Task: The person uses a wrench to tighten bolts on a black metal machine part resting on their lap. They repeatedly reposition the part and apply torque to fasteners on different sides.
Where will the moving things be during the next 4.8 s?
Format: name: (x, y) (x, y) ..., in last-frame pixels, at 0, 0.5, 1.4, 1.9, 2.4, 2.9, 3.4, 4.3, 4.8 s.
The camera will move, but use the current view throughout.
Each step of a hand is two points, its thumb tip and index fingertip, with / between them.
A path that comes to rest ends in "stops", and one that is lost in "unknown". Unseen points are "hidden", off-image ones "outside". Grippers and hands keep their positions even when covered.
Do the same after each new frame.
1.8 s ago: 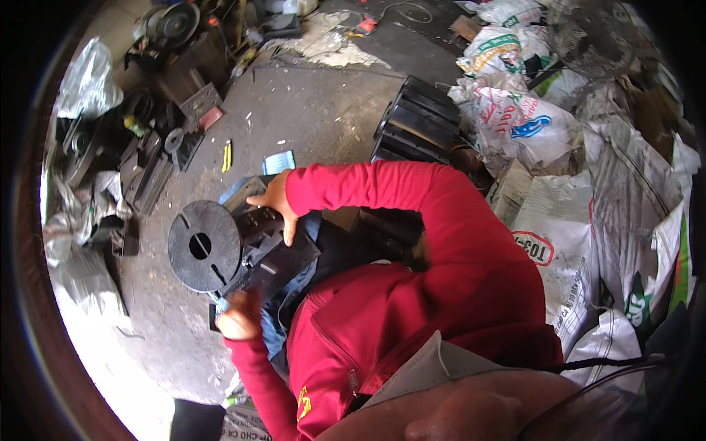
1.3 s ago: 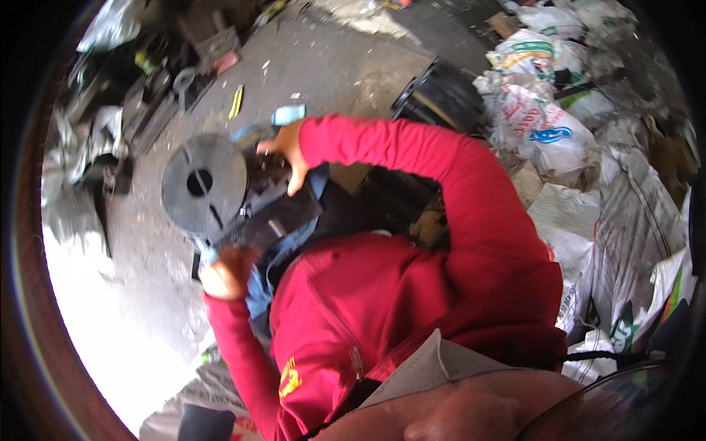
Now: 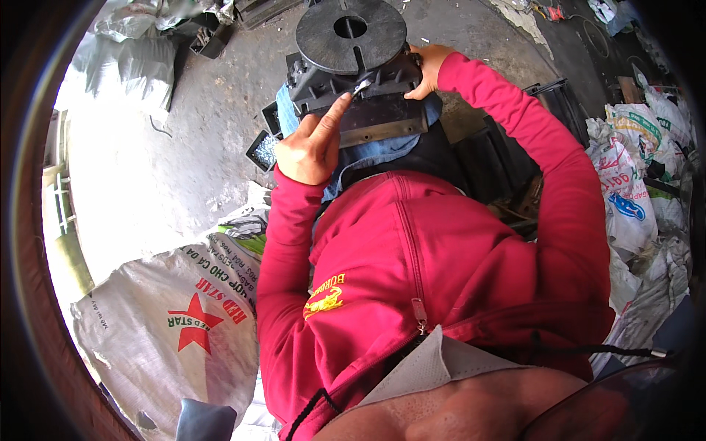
silver combination wrench: (355, 93) (341, 99) (363, 99) (346, 106) (351, 100) (359, 104) (348, 97) (383, 150) (244, 132)
left hand: (328, 126)/(344, 96) (327, 122)/(336, 98) (352, 106)/(357, 90) (345, 111)/(342, 96) (336, 127)/(346, 100) (336, 127)/(345, 99) (335, 125)/(341, 97) (374, 155)/(378, 140) (253, 139)/(251, 136)
right hand: (410, 99)/(400, 42) (408, 100)/(392, 45) (409, 103)/(394, 45) (410, 103)/(395, 48) (409, 103)/(394, 49) (409, 103)/(394, 46) (411, 100)/(398, 45) (408, 116)/(390, 127) (357, 127)/(340, 125)

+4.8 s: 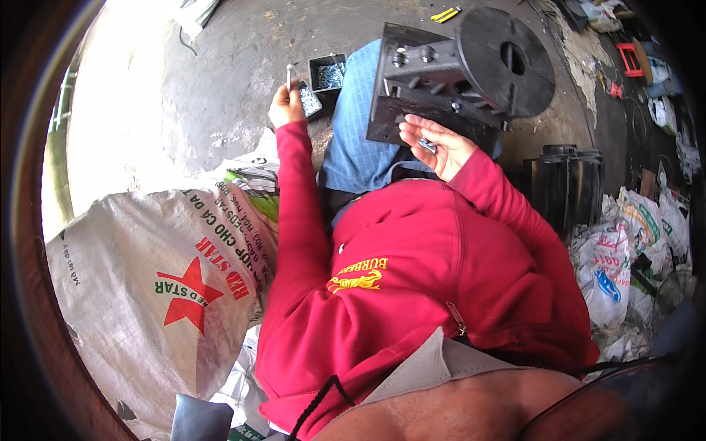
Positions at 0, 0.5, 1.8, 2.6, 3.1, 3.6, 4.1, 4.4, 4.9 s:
silver combination wrench: (289, 79) hidden (415, 148) (413, 153) (405, 134) (349, 101) (338, 101) (346, 97) (364, 90)
left hand: (297, 91)/(296, 86) (296, 109)/(295, 110) (410, 154)/(413, 127) (405, 160)/(409, 147) (405, 142)/(405, 132) (357, 116)/(361, 102) (352, 113)/(350, 108) (353, 112)/(349, 104) (377, 100)/(370, 90)
right hand: (429, 130)/(410, 119) (427, 140)/(413, 133) (415, 125)/(391, 125) (419, 119)/(385, 125) (421, 125)/(398, 124) (404, 112)/(395, 116) (405, 104)/(392, 104) (413, 96)/(388, 106) (409, 96)/(403, 111)

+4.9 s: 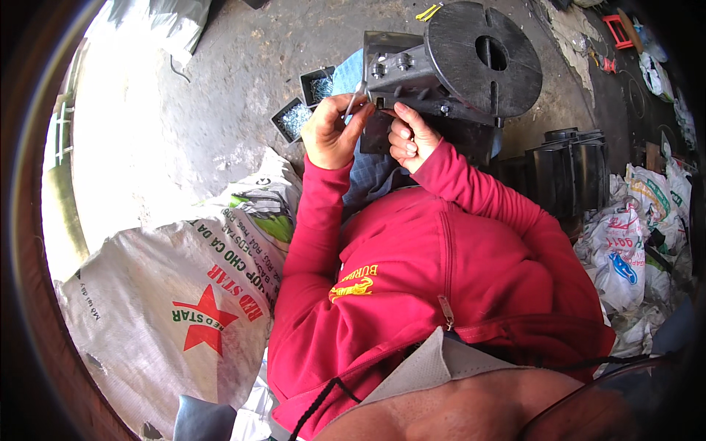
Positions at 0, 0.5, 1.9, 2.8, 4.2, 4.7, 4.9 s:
silver combination wrench: (353, 103) (387, 110) (365, 92) (358, 98) (378, 105) stops
left hand: (367, 111)/(358, 103) (372, 114)/(380, 100) (371, 104)/(363, 99) (349, 128)/(355, 93) (385, 110)/(373, 101) (381, 111)/(374, 99) (380, 112)/(374, 99)

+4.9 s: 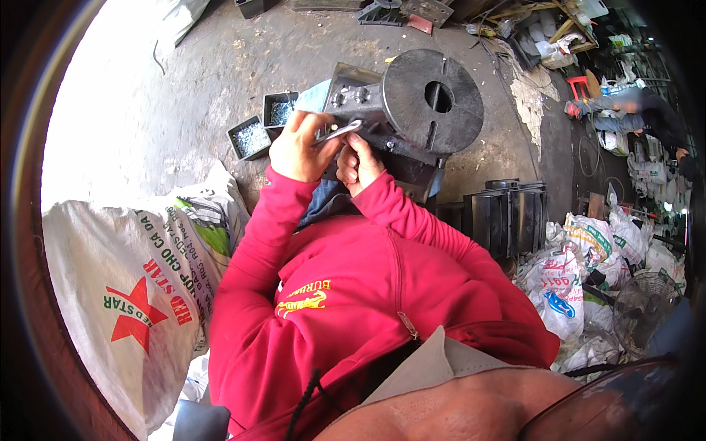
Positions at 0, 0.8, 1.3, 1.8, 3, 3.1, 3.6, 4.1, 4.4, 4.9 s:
silver combination wrench: (336, 133) (315, 138) (324, 135) (335, 133) (312, 131) (310, 130) (317, 132) (335, 131) (335, 130) (292, 137)
left hand: (333, 138)/(331, 125) (318, 135)/(320, 124) (320, 140)/(322, 127) (329, 137)/(328, 126) (317, 133)/(316, 124) (317, 131)/(314, 125) (322, 132)/(315, 124) (332, 138)/(329, 125) (328, 138)/(327, 126) (299, 145)/(307, 141)
right hand: (352, 136)/(343, 145) (335, 136)/(342, 156) (340, 138)/(347, 153) (350, 135)/(360, 148) (337, 133)/(343, 150) (335, 132)/(341, 150) (337, 132)/(346, 156) (351, 134)/(356, 156) (353, 135)/(356, 150) (356, 132)/(369, 158)

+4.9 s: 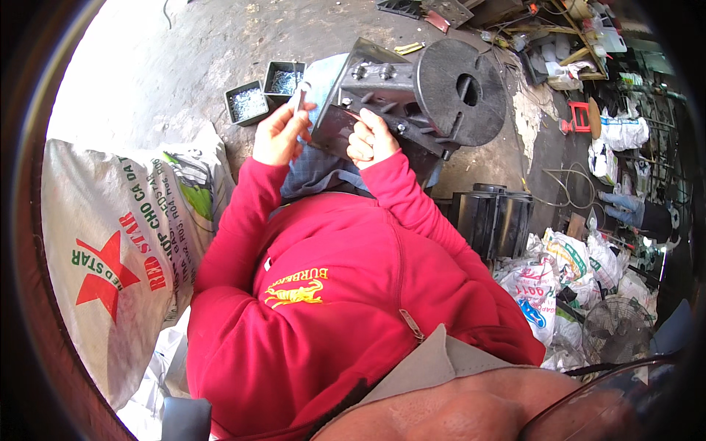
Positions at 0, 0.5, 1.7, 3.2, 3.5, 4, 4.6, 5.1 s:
silver combination wrench: (301, 103) (314, 143) (347, 144) (345, 141) (361, 137) (342, 142) (322, 111) (357, 143)
left hand: (307, 111)/(315, 109) (329, 158)/(337, 161) (347, 145)/(351, 134) (344, 133)/(349, 137) (358, 122)/(365, 136) (346, 128)/(348, 146) (325, 106)/(322, 124) (355, 122)/(365, 144)
right hand: (366, 109)/(374, 138) (373, 103)/(374, 136) (371, 108)/(370, 139) (369, 111)/(370, 140) (369, 111)/(361, 134) (370, 112)/(370, 145) (372, 111)/(365, 131) (369, 111)/(350, 123)

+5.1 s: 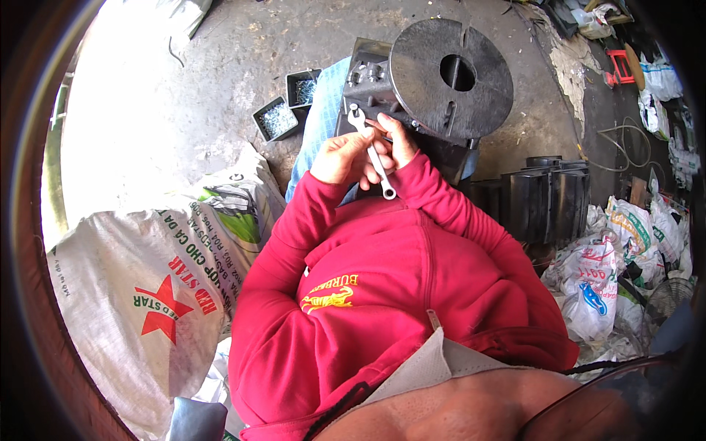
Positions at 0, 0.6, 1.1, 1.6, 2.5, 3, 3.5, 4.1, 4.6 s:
silver combination wrench: (372, 152) (322, 145) (381, 138) (357, 153) (323, 145) (403, 193) (414, 175) (419, 188) (408, 176)
left hand: (364, 131)/(382, 150) (338, 124)/(338, 146) (366, 115)/(383, 131) (356, 128)/(364, 146) (334, 125)/(338, 145) (415, 190)/(430, 175) (426, 180)/(430, 174) (429, 190)/(441, 177) (420, 177)/(429, 169)
right hand: (380, 114)/(363, 131) (385, 115)/(354, 124) (389, 117)/(373, 128) (387, 117)/(356, 125) (394, 123)/(365, 125) (447, 142)/(399, 145) (450, 153)/(416, 148) (444, 156)/(416, 151) (435, 164)/(420, 152)

